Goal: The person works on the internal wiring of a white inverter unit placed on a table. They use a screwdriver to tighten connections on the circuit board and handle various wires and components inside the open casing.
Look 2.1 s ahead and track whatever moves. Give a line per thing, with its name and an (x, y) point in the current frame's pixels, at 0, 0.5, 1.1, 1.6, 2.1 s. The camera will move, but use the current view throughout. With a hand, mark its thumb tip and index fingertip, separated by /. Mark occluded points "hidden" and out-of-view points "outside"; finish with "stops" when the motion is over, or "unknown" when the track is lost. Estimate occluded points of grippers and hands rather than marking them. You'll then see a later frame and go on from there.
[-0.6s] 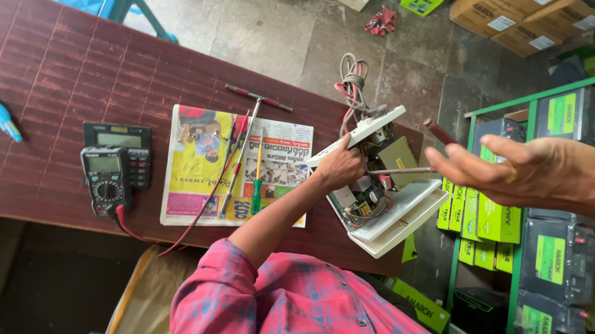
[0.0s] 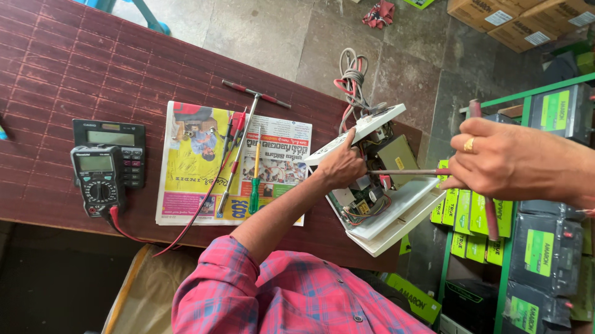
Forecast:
right hand: (457, 174)/(461, 157) (474, 173)/(448, 161) (452, 189)/(449, 170) (448, 190)/(450, 174) (443, 187)/(448, 176)

